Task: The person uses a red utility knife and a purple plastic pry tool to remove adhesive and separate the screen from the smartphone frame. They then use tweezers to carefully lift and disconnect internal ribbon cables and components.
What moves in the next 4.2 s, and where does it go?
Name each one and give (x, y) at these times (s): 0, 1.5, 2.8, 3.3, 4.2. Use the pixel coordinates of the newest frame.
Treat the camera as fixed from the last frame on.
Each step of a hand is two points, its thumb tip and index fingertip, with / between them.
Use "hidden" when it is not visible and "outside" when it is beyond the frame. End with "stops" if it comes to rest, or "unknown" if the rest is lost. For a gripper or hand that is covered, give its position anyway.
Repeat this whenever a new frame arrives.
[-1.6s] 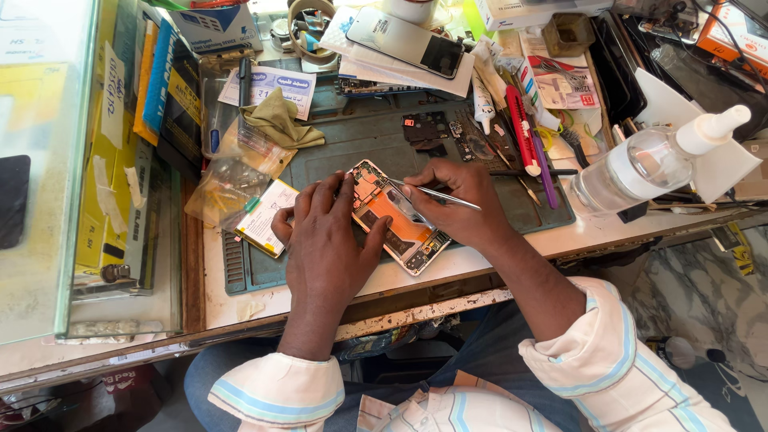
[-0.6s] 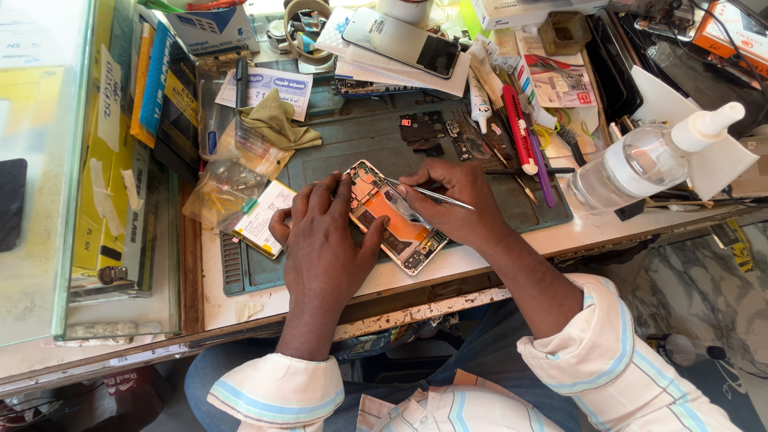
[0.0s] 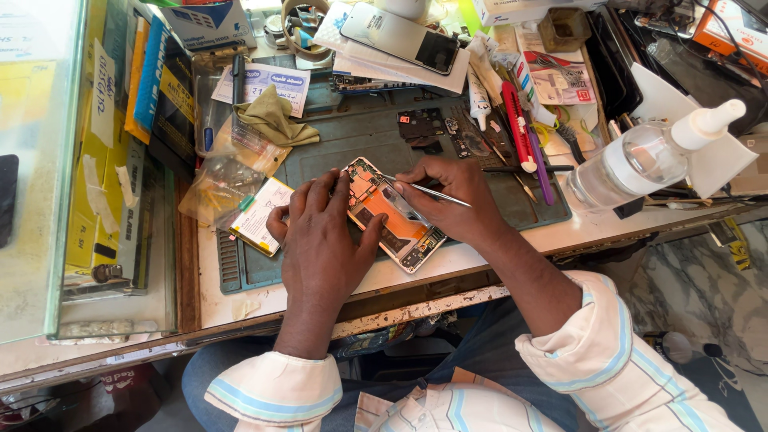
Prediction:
left hand: (380, 222)/(340, 174) (377, 173)/(379, 167) (361, 157)/(366, 151) (358, 142)/(358, 140) (440, 376)/(434, 369)
right hand: (400, 187)/(403, 184) (407, 174)/(408, 167) (397, 189)/(401, 180) (397, 190)/(399, 182) (408, 171)/(401, 156)

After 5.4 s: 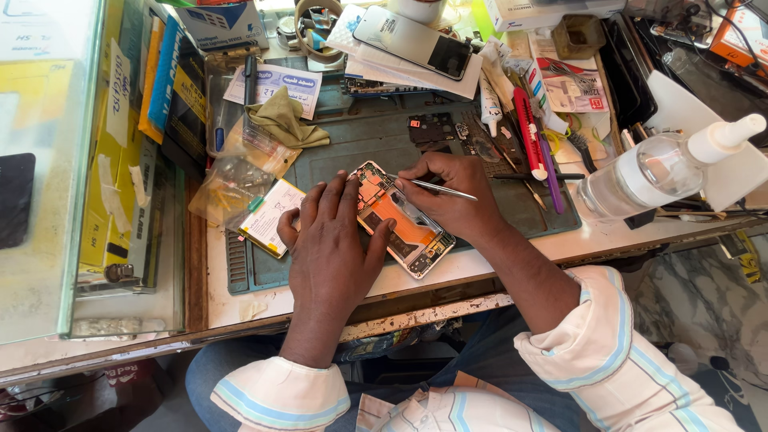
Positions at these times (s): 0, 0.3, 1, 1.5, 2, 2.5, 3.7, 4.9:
left hand: (385, 225)/(349, 180) (385, 225)/(351, 180) (384, 224)/(350, 180) (385, 225)/(350, 182) (385, 226)/(351, 181) (384, 224)/(349, 181) (385, 225)/(350, 181) (373, 164)/(382, 161)

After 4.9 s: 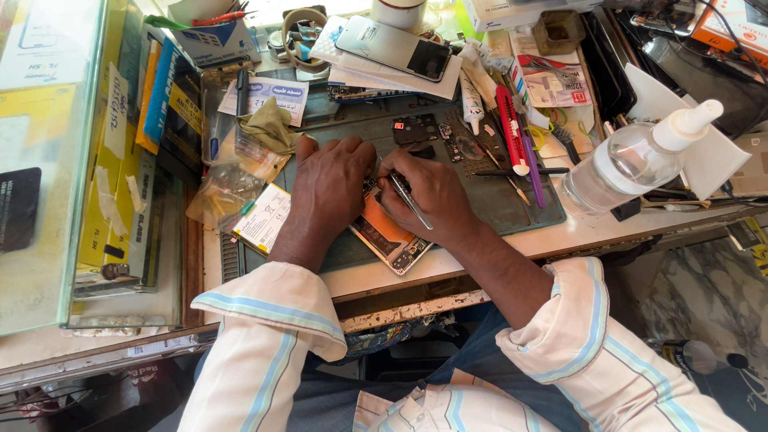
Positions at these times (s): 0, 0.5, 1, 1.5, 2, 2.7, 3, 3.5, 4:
metal tweezers: (408, 199) (406, 202) (404, 205) (403, 205) (404, 206) (408, 202) (412, 193) (424, 179) (415, 174)
left hand: (359, 170)/(366, 167) (352, 175)/(359, 165) (340, 156)/(346, 151) (353, 168)/(353, 169) (360, 167)/(352, 171) (337, 150)/(336, 151) (388, 324)/(389, 319) (420, 393)/(418, 392) (372, 241)/(331, 188)
right hand: (382, 186)/(388, 174) (382, 189)/(387, 177) (380, 193)/(386, 180) (380, 192)/(385, 181) (382, 192)/(385, 180) (380, 189)/(385, 178) (381, 180)/(387, 176) (397, 166)/(395, 154) (380, 170)/(372, 154)

